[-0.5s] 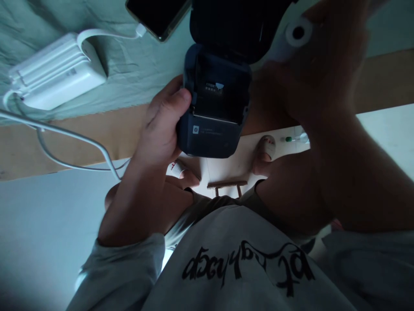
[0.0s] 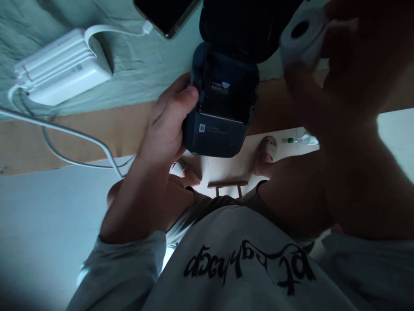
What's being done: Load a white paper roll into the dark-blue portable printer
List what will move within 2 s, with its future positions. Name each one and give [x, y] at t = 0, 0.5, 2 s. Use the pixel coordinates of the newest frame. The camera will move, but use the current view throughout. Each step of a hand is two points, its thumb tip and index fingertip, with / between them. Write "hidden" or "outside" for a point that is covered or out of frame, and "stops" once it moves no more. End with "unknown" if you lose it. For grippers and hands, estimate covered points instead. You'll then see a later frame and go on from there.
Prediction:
dark-blue portable printer: [222, 97] [220, 105] [225, 102]
left hand: [187, 88]/[211, 83] [195, 97]/[216, 80] [214, 142]/[207, 59]

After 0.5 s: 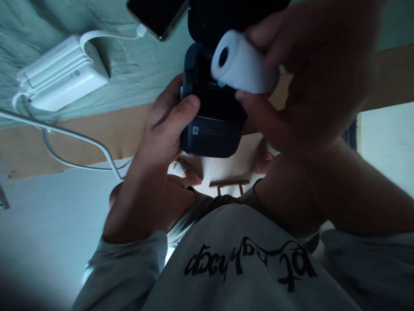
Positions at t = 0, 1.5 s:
left hand: [188, 99]/[209, 81] [209, 143]/[198, 61]

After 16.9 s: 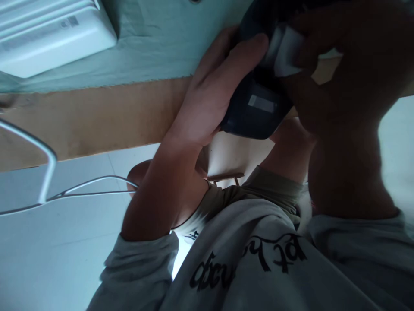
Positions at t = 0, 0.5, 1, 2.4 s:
dark-blue portable printer: [260, 82] [266, 65] [272, 64] [267, 88]
white paper roll: [283, 50] [277, 82] hidden hidden
left hand: [259, 38]/[263, 51] [259, 98]/[317, 44] outside [227, 53]/[260, 65]
right hand: [292, 72]/[288, 65] [301, 113]/[298, 96] [382, 25]/outside [310, 62]/[307, 18]

